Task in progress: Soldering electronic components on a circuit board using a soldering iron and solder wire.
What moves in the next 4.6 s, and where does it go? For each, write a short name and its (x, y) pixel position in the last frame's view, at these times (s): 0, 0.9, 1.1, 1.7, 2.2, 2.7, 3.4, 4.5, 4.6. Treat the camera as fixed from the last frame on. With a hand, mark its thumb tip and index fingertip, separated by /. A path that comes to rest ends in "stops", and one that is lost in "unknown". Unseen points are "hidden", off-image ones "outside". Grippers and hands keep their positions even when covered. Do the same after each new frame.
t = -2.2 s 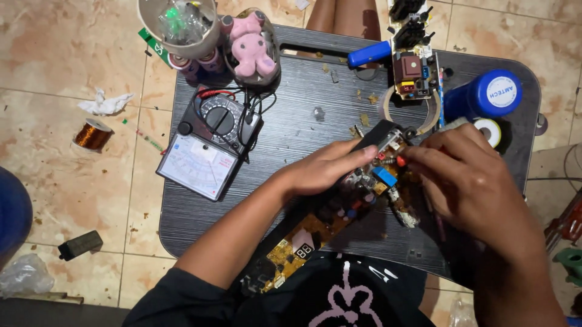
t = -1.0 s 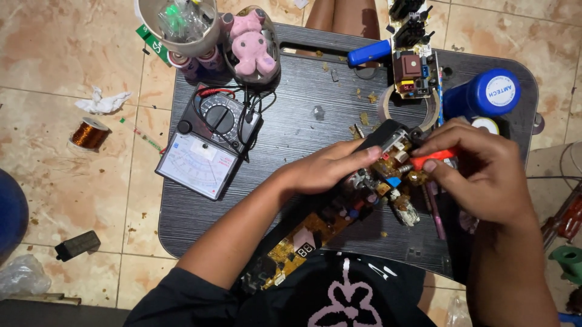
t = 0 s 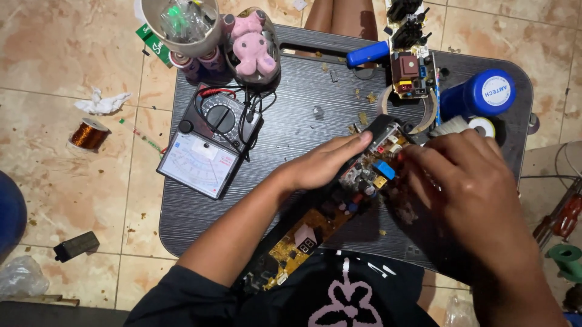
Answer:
red-handled screwdriver: (402, 157) (397, 156) (391, 155) (394, 156) (394, 157) (402, 161) (414, 163) (408, 155) (405, 148)
left hand: (366, 135)/(370, 129) (367, 136)/(370, 131) (366, 136)/(369, 131) (368, 135)/(371, 132) (369, 135)/(372, 132) (372, 138)/(387, 139) (368, 135)/(378, 134) (368, 137)/(377, 135) (368, 137)/(372, 133)
right hand: (406, 167)/(406, 149) (403, 162)/(403, 152) (394, 159)/(398, 154) (396, 157)/(399, 152) (397, 159)/(400, 155) (406, 163)/(405, 155) (421, 161)/(417, 155) (423, 170)/(408, 146) (429, 166)/(410, 138)

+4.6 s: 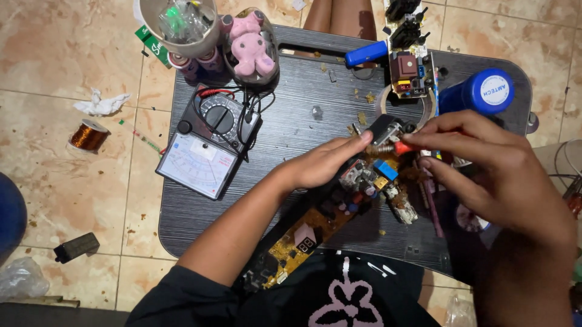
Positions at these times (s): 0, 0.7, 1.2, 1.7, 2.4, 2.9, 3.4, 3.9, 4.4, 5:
red-handled screwdriver: (403, 146) (420, 163) (393, 160) (383, 155) (393, 155) (394, 158) (399, 159) (402, 163) (406, 168) (392, 168)
left hand: (366, 136)/(371, 132) (364, 135)/(368, 130) (360, 130)/(364, 124) (359, 124)/(360, 120) (364, 133)/(366, 129) (369, 137)/(372, 134) (370, 138)/(375, 135) (369, 141)/(375, 137) (370, 141)/(375, 137) (367, 133)/(368, 131)
right hand: (427, 164)/(408, 137) (435, 169)/(433, 151) (402, 171)/(400, 153) (390, 163)/(395, 153) (402, 168)/(399, 148) (405, 166)/(397, 149) (415, 161)/(394, 152) (416, 165)/(396, 156) (423, 170)/(401, 158) (397, 179)/(402, 165)

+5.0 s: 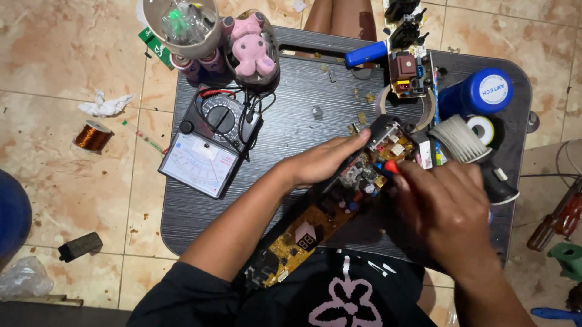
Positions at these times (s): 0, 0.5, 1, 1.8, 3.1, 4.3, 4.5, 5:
red-handled screwdriver: (391, 167) (392, 163) (394, 158) (392, 164) (392, 165) (395, 171) (396, 173) (409, 172)
left hand: (366, 133)/(368, 131) (366, 134)/(367, 130) (368, 137)/(370, 134) (370, 140)/(379, 140) (369, 138)/(370, 137) (372, 144)/(375, 141) stops
right hand: (396, 178)/(401, 164) (402, 175)/(398, 158) (405, 163)/(397, 151) (404, 163)/(390, 162) (401, 169)/(394, 157) (404, 171)/(389, 165) (407, 173)/(390, 168) (425, 169)/(407, 162)

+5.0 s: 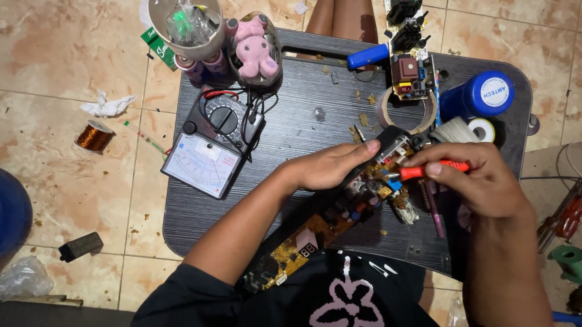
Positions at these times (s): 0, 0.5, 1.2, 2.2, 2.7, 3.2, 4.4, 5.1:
long circuit board in black housing: (328, 210) (329, 207) (329, 206) (330, 207) (330, 205) (330, 204) (338, 195) (335, 197)
red-handled screwdriver: (411, 173) (432, 167) (397, 170) (407, 172) (423, 175) (480, 182) (447, 210) (410, 199)
left hand: (374, 145)/(378, 142) (372, 141)/(376, 140) (371, 140)/(373, 139) (373, 141)/(373, 141) (372, 140)/(374, 139) (371, 139)/(372, 135) (363, 123)/(358, 125) (361, 124)/(355, 122)
right hand: (427, 169)/(409, 162) (446, 163)/(434, 157) (407, 179)/(403, 167) (422, 170)/(410, 164) (439, 175)/(426, 165) (511, 187)/(488, 172) (452, 226)/(458, 208) (415, 224)/(405, 198)

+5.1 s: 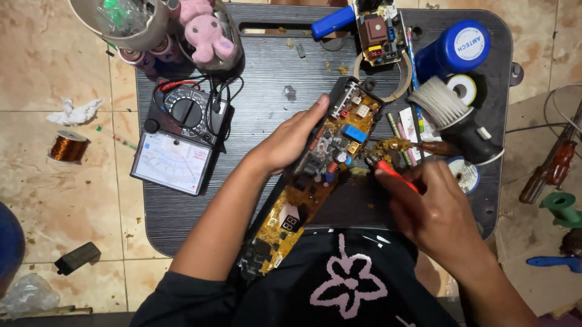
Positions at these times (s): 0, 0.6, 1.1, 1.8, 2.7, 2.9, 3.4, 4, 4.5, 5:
red-handled screwdriver: (387, 170) (391, 176) (396, 178) (411, 189) (441, 193) (430, 187) (428, 171) (483, 163) (386, 165) (390, 182)
left hand: (324, 98)/(326, 96) (331, 99)/(329, 101) (331, 101)/(331, 101) (333, 100)/(330, 103) stops
right hand: (396, 195)/(381, 170) (400, 205)/(388, 178) (409, 210)/(395, 182) (419, 214)/(421, 195) (468, 196)/(453, 187) (466, 187)/(446, 178) (457, 170)/(430, 167) (515, 166)/(484, 161) (390, 188)/(388, 178) (393, 207)/(397, 192)

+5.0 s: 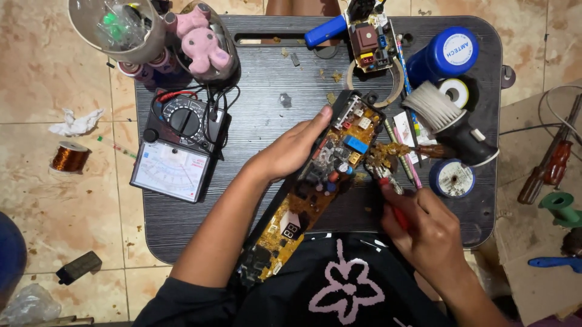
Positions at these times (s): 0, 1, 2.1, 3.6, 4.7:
red-handled screwdriver: (386, 185) (395, 188) (396, 188) (401, 195) (409, 201)
right hand: (389, 210)/(393, 195) (415, 206)/(407, 190) (408, 201)/(403, 199) (416, 206)/(412, 204) (424, 214)/(415, 211)

